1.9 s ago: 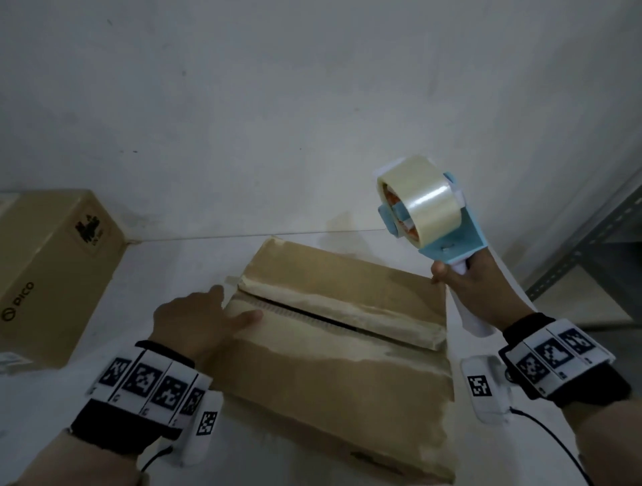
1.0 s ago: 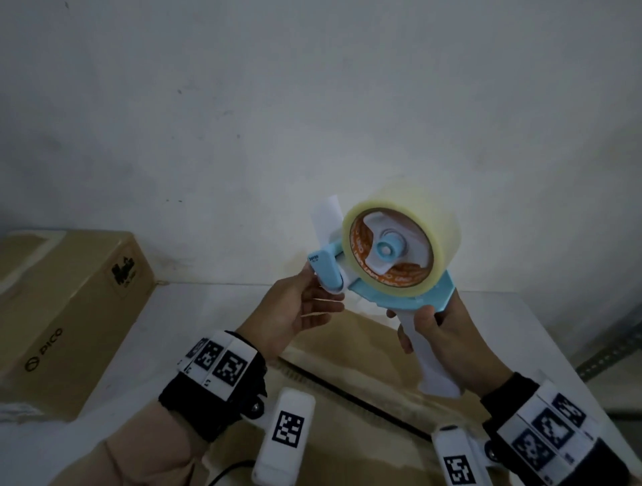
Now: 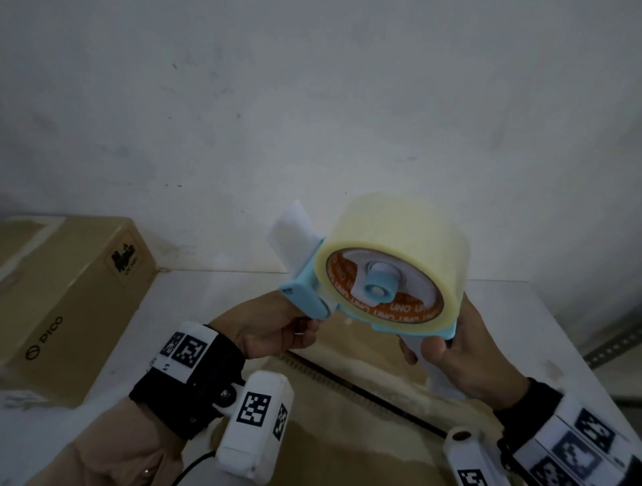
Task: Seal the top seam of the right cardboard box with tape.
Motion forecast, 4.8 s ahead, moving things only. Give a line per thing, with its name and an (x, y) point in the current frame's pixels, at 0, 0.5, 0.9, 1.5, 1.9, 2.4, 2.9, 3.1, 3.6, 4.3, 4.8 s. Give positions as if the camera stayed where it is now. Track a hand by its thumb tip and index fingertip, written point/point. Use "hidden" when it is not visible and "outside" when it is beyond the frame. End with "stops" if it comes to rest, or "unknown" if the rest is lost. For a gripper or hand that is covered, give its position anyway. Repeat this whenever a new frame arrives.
blue tape dispenser with clear tape roll: (389, 286) (383, 294) (352, 319) (324, 320) (319, 324) (317, 329) (318, 329) (315, 332) (315, 328) (337, 340) (339, 353)
cardboard box with torn paper along its seam: (361, 401) (361, 401) (361, 401) (361, 401) (361, 401) (361, 401) (361, 401) (361, 401) (357, 418) (354, 419) (358, 433)
left hand: (322, 304)/(328, 304) (295, 296)/(298, 311) (280, 313)/(281, 329) (269, 326)/(268, 339) (268, 330)/(267, 344) (274, 336)/(276, 350) (259, 337)/(262, 338) (278, 367)/(285, 340) (272, 373)/(278, 325) (265, 328)/(271, 306) (292, 346)/(289, 314)
right hand: (424, 315)/(391, 280) (423, 331)/(411, 287) (392, 386)/(388, 328) (355, 370)/(359, 326) (335, 369)/(353, 324) (334, 382)/(346, 326) (332, 377)/(344, 319) (341, 375)/(344, 312) (343, 370)/(347, 321) (358, 385)/(372, 345) (365, 411)/(374, 344)

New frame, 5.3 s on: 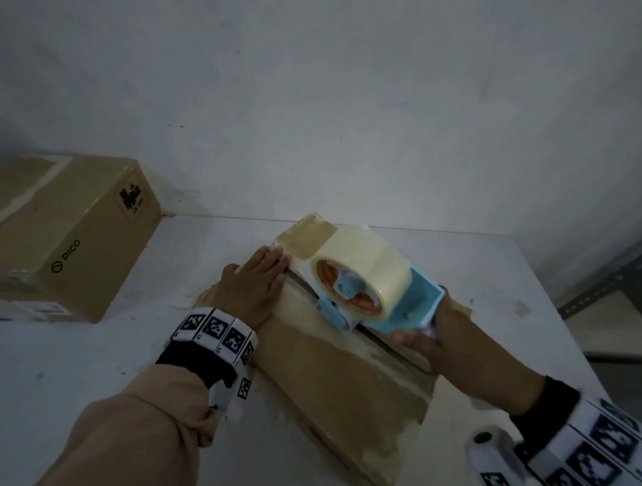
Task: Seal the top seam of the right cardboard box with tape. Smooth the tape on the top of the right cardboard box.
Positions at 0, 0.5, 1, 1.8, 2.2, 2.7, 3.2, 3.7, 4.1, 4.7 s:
blue tape dispenser with clear tape roll: (373, 288) (346, 260) (357, 271) (476, 380) (463, 395) (468, 361) (462, 340) (460, 347) stops
cardboard box with torn paper along its seam: (331, 336) (318, 310) (310, 318) (307, 293) stops
left hand: (282, 271)/(287, 248) (261, 250)/(269, 231) (292, 274)/(298, 255) (291, 273)/(300, 252) (291, 272)/(301, 251) (320, 288)/(320, 260) (404, 393)/(383, 376) (419, 391)/(410, 378) (325, 299)/(313, 263) (271, 255)/(261, 228)
right hand: (392, 342)/(396, 297) (354, 303)/(376, 263) (374, 311)/(384, 278) (514, 466)/(501, 384) (485, 435)/(491, 393) (480, 410)/(504, 371) (465, 397)/(480, 360) (460, 370)/(479, 349) (358, 341)/(353, 317) (340, 358)/(339, 302)

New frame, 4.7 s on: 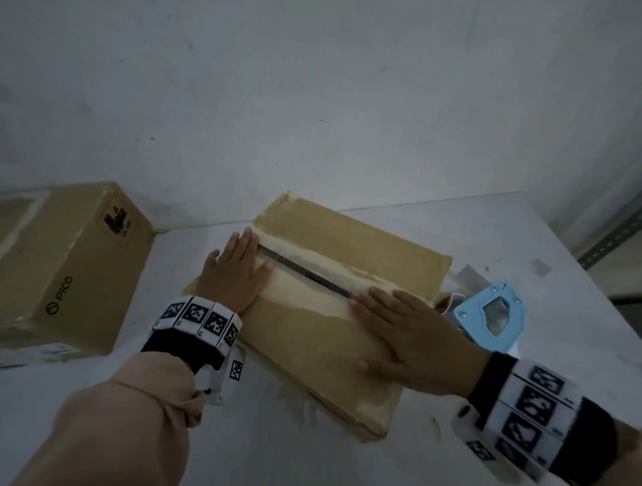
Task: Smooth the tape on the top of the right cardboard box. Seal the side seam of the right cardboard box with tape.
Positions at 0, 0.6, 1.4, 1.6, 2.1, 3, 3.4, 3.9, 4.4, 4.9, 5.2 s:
cardboard box with torn paper along its seam: (316, 301) (316, 301) (316, 301) (316, 301) (316, 301) (316, 301) (310, 262) (304, 248) (294, 251) (292, 257) (292, 257)
left hand: (268, 259)/(253, 232) (264, 254)/(262, 230) (358, 324)/(339, 276) (314, 293)/(300, 260) (250, 236)/(243, 214) (371, 334)/(351, 273) (343, 335)/(340, 298) (324, 306)/(311, 306) (304, 306)/(290, 297) (256, 279)/(241, 267) (252, 274)/(214, 252)
right hand: (354, 362)/(345, 299) (376, 358)/(363, 306) (369, 350)/(380, 307) (364, 348)/(374, 310) (346, 349)/(346, 303) (356, 344)/(362, 289) (368, 308)/(357, 295) (329, 293)/(344, 291) (378, 296)/(387, 307) (494, 363)/(509, 349) (470, 380)/(513, 350)

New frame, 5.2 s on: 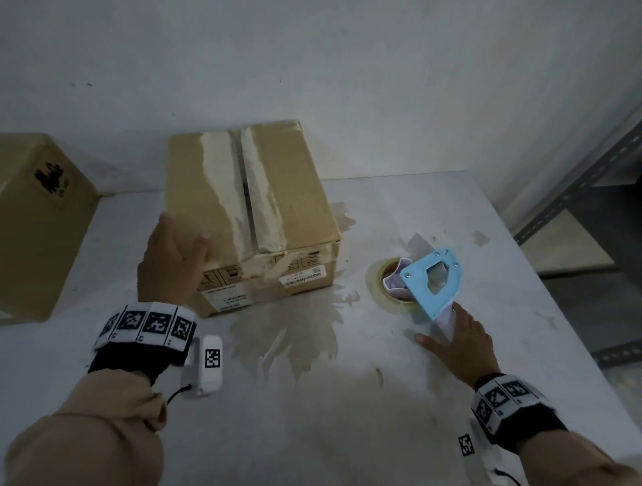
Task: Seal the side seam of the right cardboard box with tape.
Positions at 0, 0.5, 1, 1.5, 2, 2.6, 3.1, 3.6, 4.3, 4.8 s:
blue tape dispenser with clear tape roll: (425, 284) (415, 235) (347, 129) (277, 148) (261, 161) (223, 172) (218, 180) (208, 189) (213, 204) (213, 205)
left hand: (204, 233)/(164, 210) (201, 236)/(168, 212) (203, 235)/(172, 214) (206, 189)/(228, 207) (227, 207)/(233, 208) (199, 234)/(206, 228) (157, 250)/(163, 254) (146, 249)/(155, 261) (158, 263)/(165, 276) (168, 269)/(169, 280)
right hand: (411, 334)/(450, 308) (401, 289)/(441, 257) (360, 172)/(345, 175) (315, 171)/(295, 178) (290, 181)/(301, 163) (261, 193)/(272, 158) (260, 203)/(262, 155) (253, 209)/(251, 160) (246, 224)/(255, 185) (243, 227)/(255, 184)

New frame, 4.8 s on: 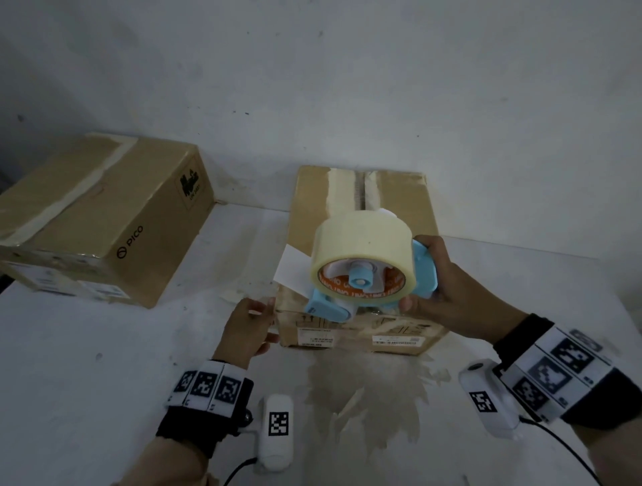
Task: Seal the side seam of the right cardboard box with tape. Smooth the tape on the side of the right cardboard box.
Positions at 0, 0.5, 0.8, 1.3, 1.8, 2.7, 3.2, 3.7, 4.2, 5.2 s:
blue tape dispenser with clear tape roll: (367, 268) (367, 258) (345, 247) (457, 281) (572, 316) (590, 331) (598, 339) (565, 352) (499, 359) (480, 375)
left hand: (273, 297)/(270, 308) (296, 279)/(295, 301) (291, 275)/(289, 293) (291, 269)/(291, 272) (290, 273)/(285, 274) (430, 307)/(410, 279) (424, 307)/(404, 277) (441, 318)/(408, 278) (404, 320)/(388, 309) (360, 295)/(340, 294)
right hand: (397, 301)/(399, 247) (397, 299)/(400, 248) (379, 286)/(385, 227) (491, 316)/(478, 259) (601, 356)/(595, 289) (574, 361)/(584, 299) (591, 372)/(601, 311) (582, 386)/(565, 342) (497, 408)/(515, 359) (372, 308)/(383, 291)

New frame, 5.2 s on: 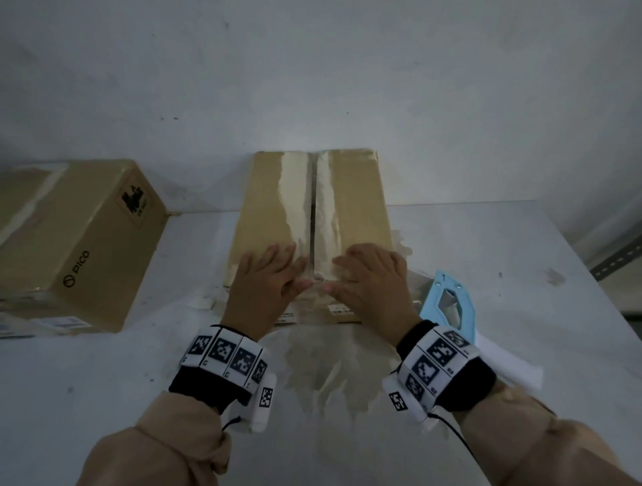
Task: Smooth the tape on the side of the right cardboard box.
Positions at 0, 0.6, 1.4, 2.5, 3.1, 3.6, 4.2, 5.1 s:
left hand: (312, 273)/(300, 278) (272, 277)/(278, 265) (232, 301)/(231, 271) (233, 295)/(243, 259) (210, 291)/(212, 276) (244, 290)/(236, 274) (243, 285)/(240, 274) (231, 239)/(229, 226)
right hand: (325, 283)/(337, 266) (361, 281)/(368, 267) (385, 288)/(383, 267) (405, 289)/(387, 269) (411, 283)/(387, 268) (401, 296)/(386, 266) (405, 283)/(390, 270) (420, 288)/(396, 269)

